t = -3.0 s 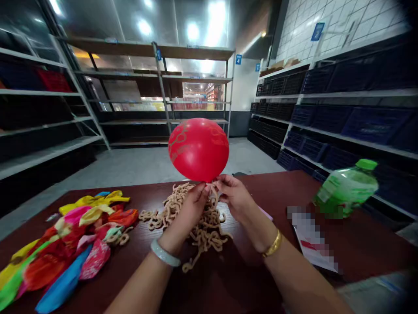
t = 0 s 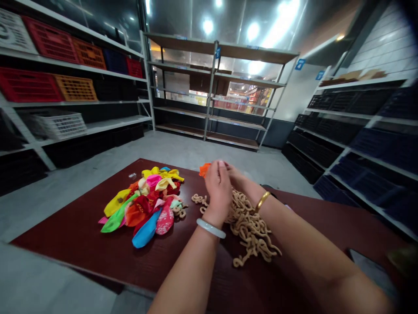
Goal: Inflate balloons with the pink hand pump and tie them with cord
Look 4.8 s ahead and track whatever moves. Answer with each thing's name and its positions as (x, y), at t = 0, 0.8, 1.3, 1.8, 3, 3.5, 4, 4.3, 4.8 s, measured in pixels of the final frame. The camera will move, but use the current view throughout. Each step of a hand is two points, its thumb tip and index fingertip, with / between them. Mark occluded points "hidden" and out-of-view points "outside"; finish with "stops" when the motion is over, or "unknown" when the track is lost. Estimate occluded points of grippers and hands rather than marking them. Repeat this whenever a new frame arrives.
orange balloon: (205, 169) (283, 190) (246, 178) (231, 173) (247, 175) (245, 177) (196, 160) (216, 158) (211, 158)
pink hand pump: hidden hidden (298, 217) (275, 207) (278, 206) (284, 210) (282, 207) stops
left hand: (222, 162)/(229, 166) (275, 201)/(272, 202) (244, 175)/(248, 174) (233, 170)/(235, 170) (257, 177)/(256, 178) (257, 176)/(255, 180) (214, 159)/(215, 164) (235, 170)/(234, 173) (233, 167)/(231, 171)

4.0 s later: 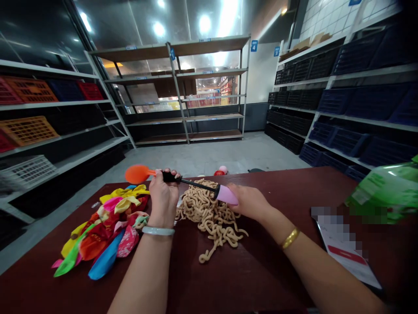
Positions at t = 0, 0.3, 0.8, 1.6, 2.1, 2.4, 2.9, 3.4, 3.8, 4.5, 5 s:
orange balloon: (137, 174) (160, 166) (151, 168) (167, 174) (131, 177) (156, 173) (147, 168) (153, 170) (161, 173) (158, 166) (150, 168)
left hand: (160, 167)/(162, 171) (185, 172)/(186, 174) (180, 170)/(179, 174) (199, 176)/(198, 181) (164, 168)/(162, 173) (191, 173)/(189, 177) (182, 170)/(180, 175) (188, 172)/(186, 177) (197, 174)/(195, 179) (193, 172)/(191, 177) (187, 172)/(185, 177)
right hand: (231, 205)/(228, 190) (231, 204)/(231, 193) (225, 205)/(226, 193) (222, 205)/(228, 194) (231, 202)/(235, 191) (232, 201)/(234, 191) (225, 200)/(230, 193) (232, 201)/(235, 193) (224, 202)/(229, 195) (230, 201)/(235, 193) (225, 201)/(231, 194)

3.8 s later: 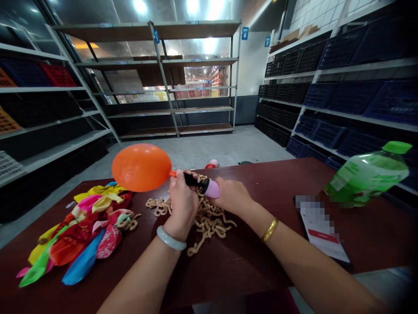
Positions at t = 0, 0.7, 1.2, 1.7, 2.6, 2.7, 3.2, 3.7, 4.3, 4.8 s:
orange balloon: (142, 167) (138, 160) (129, 162) (123, 176) (100, 177) (110, 184) (132, 182) (113, 185) (130, 182) (114, 180)
pink hand pump: (213, 188) (219, 187) (215, 189) (221, 188) (221, 188) (222, 187) (214, 189) (222, 186) (215, 189) (221, 189)
left hand: (183, 168)/(181, 174) (178, 166)/(176, 171) (172, 166)/(171, 172) (169, 169)/(168, 174) (152, 166)/(150, 169) (163, 166)/(161, 171) (184, 170)/(184, 175) (161, 166)/(160, 172) (184, 169)/(184, 175) (166, 166)/(165, 172)
right hand: (212, 196)/(218, 188) (219, 194)/(224, 186) (213, 194)/(219, 187) (221, 195)/(226, 187) (220, 193)/(226, 187) (221, 194)/(226, 186) (214, 195)/(219, 188) (221, 194)/(226, 186) (214, 196)/(219, 188) (221, 196)/(225, 188)

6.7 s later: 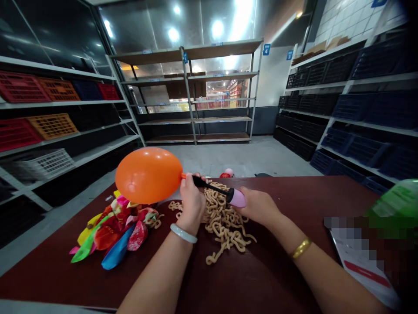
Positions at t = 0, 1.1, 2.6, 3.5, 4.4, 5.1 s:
orange balloon: (149, 175) (150, 174) (142, 174) (143, 172) (179, 175) (143, 157)
pink hand pump: (238, 199) (238, 199) (243, 199) (239, 199) (241, 203) (256, 192)
left hand: (193, 171)/(192, 176) (197, 172)/(195, 177) (183, 169)/(180, 173) (191, 171)/(189, 175) (217, 181)/(219, 183) (188, 171)/(189, 173)
right hand: (236, 205)/(241, 198) (235, 205)/(240, 198) (241, 208)/(245, 199) (236, 208)/(240, 198) (232, 210)/(231, 187) (246, 197)/(248, 183)

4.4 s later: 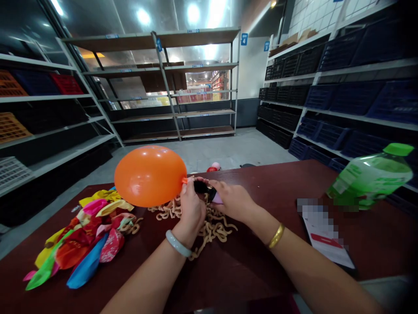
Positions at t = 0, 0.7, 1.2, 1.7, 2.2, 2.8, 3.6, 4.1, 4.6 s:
orange balloon: (151, 176) (103, 160) (147, 139) (178, 143) (125, 142) (165, 159) (186, 146) (160, 143) (183, 135)
pink hand pump: (217, 197) (234, 184) (240, 190) (244, 199) stops
beige cord piece: hidden hidden hidden hidden (193, 166) (201, 165) (180, 176) stops
left hand: (194, 177)/(196, 179) (163, 170)/(164, 173) (167, 172)/(168, 181) (180, 171)/(180, 176) (173, 168)/(174, 173) (177, 171)/(176, 172) (197, 179)/(192, 182) (188, 176)/(183, 181) (185, 174)/(180, 181)
right hand: (212, 204)/(210, 182) (226, 190)/(227, 176) (235, 195)/(239, 184) (207, 187)/(209, 184) (194, 156)/(198, 163) (188, 138)/(193, 152) (171, 165)/(172, 171) (190, 180)/(197, 187) (183, 177)/(183, 181)

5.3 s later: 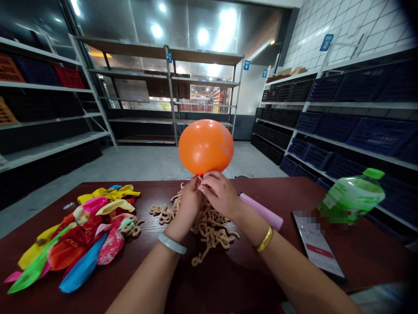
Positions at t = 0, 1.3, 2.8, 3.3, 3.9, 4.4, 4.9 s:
orange balloon: (206, 148) (211, 146) (199, 143) (213, 145) (199, 148) (219, 161) (216, 149)
beige cord piece: (202, 183) (213, 187) (217, 188) (216, 191) stops
left hand: (206, 184)/(206, 182) (213, 184)/(215, 189) (215, 186)/(218, 189) (214, 187)/(217, 189) (220, 185)/(222, 191) (231, 196)/(227, 206) (220, 184)/(215, 194)
right hand: (201, 186)/(200, 191) (219, 185)/(216, 188) (219, 185)/(221, 185) (218, 188)/(220, 190) (222, 182)/(222, 184) unknown

